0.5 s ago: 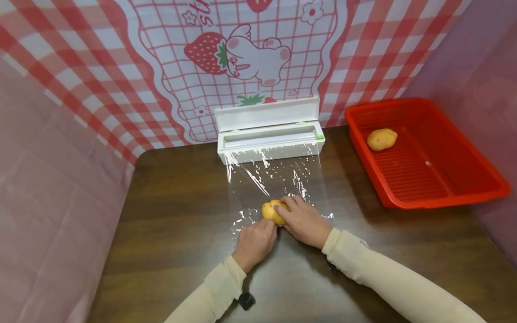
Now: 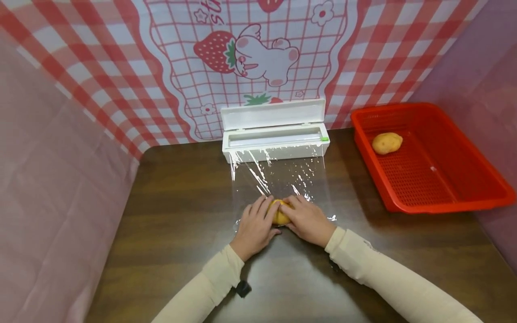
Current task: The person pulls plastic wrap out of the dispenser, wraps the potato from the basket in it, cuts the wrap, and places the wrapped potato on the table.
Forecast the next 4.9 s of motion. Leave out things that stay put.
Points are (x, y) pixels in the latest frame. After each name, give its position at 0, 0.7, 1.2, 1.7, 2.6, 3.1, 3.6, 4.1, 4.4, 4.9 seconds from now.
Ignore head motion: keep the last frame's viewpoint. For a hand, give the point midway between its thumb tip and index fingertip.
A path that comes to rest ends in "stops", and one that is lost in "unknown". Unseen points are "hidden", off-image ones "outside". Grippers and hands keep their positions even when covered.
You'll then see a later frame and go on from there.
yellow potato: (279, 212) (279, 209) (279, 202) (279, 196) (280, 189) stops
left hand: (284, 215) (280, 207) (279, 200) (278, 193) (270, 184) (252, 194) (263, 183) (286, 187) stops
right hand: (285, 216) (285, 208) (286, 201) (286, 191) (287, 180) (286, 181) (286, 180) (288, 176) (302, 188) (317, 179)

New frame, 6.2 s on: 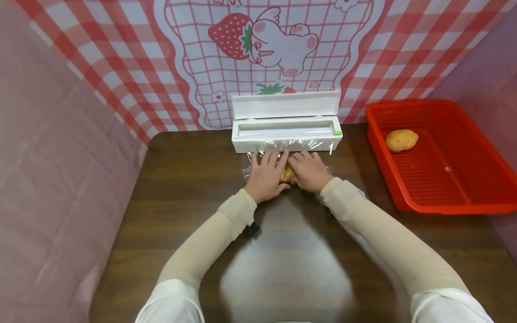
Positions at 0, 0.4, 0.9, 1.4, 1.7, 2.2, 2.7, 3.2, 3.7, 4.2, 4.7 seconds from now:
yellow potato: (287, 172) (287, 167) (287, 162) (287, 157) (287, 154) (291, 158) (291, 156) (291, 155) (291, 154) (293, 156) (284, 158)
clear plastic wrap sheet: (287, 165) (286, 163) (286, 159) (287, 154) (287, 152) (292, 156) (292, 154) (292, 153) (293, 152) (299, 155) (290, 155)
left hand: (294, 169) (289, 169) (287, 164) (289, 153) (290, 151) (292, 156) (293, 156) (294, 155) (293, 153) (302, 155) (345, 134)
right hand: (293, 170) (292, 166) (291, 159) (294, 149) (295, 146) (295, 146) (294, 150) (296, 150) (309, 144) (333, 137) (337, 131)

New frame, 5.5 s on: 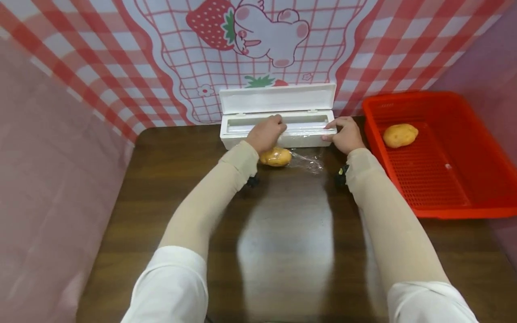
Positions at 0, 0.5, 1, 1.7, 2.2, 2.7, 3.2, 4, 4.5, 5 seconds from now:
yellow potato: (276, 157) (276, 157) (280, 159) (281, 170) (280, 192) (276, 192) (277, 188) (273, 184) (270, 188) (268, 171)
clear plastic wrap sheet: (282, 157) (282, 157) (281, 159) (280, 172) (277, 194) (272, 195) (272, 191) (268, 187) (265, 190) (260, 173)
left hand: (283, 135) (232, 135) (285, 159) (288, 169) (289, 182) (280, 187) (279, 191) (280, 183) (272, 181) (281, 176)
right hand: (328, 134) (328, 133) (327, 131) (287, 168) (286, 187) (282, 185) (279, 189) (278, 186) (271, 184) (308, 153)

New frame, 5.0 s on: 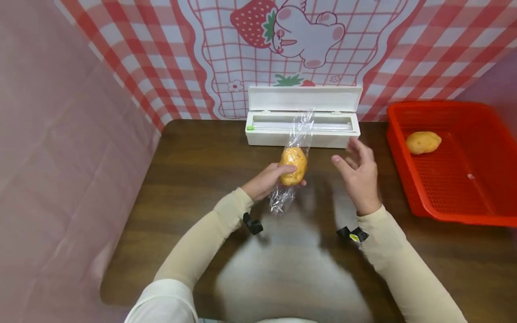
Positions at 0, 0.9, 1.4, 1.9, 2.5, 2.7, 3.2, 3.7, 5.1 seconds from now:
yellow potato: (293, 166) (316, 210) (312, 210) (302, 206) (295, 187) (299, 192) (309, 195) (305, 209) (308, 232)
clear plastic wrap sheet: (293, 164) (316, 208) (310, 215) (302, 223) (296, 207) (303, 208) (315, 211) (306, 218) (308, 232)
left hand: (306, 171) (327, 210) (322, 206) (310, 192) (301, 178) (305, 182) (314, 185) (315, 187) (318, 211)
right hand: (336, 151) (305, 195) (302, 191) (296, 191) (300, 200) (309, 203) (308, 204) (300, 223) (301, 216)

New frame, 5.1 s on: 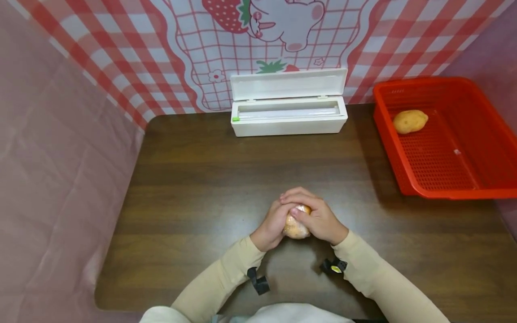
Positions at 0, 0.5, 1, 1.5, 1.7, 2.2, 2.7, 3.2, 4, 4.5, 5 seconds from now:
yellow potato: (297, 222) (297, 214) (298, 221) (305, 228) (306, 231) (302, 221) (308, 226) (310, 220) (268, 184) (222, 160) (211, 142)
clear plastic wrap sheet: (297, 222) (297, 214) (298, 221) (305, 228) (306, 231) (302, 221) (308, 226) (310, 220) (268, 184) (222, 160) (211, 142)
left hand: (307, 201) (298, 187) (298, 195) (300, 198) (302, 196) (307, 197) (316, 199) (308, 193) (271, 176) (224, 151) (212, 134)
right hand: (290, 207) (288, 205) (293, 203) (295, 203) (294, 201) (306, 197) (310, 227) (312, 218) (309, 198) (312, 203) (319, 211)

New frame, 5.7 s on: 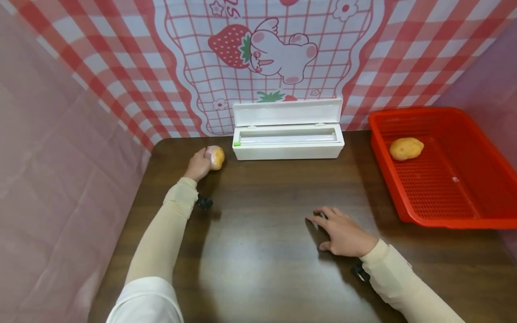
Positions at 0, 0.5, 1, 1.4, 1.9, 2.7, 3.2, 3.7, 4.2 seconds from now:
left hand: (212, 149) (222, 139) (268, 141) (268, 138) (267, 137) (257, 137) (257, 134) (256, 129) (255, 126)
right hand: (316, 230) (321, 160) (319, 144) (320, 139) (323, 138) (328, 135) (330, 131) (332, 127) (334, 123)

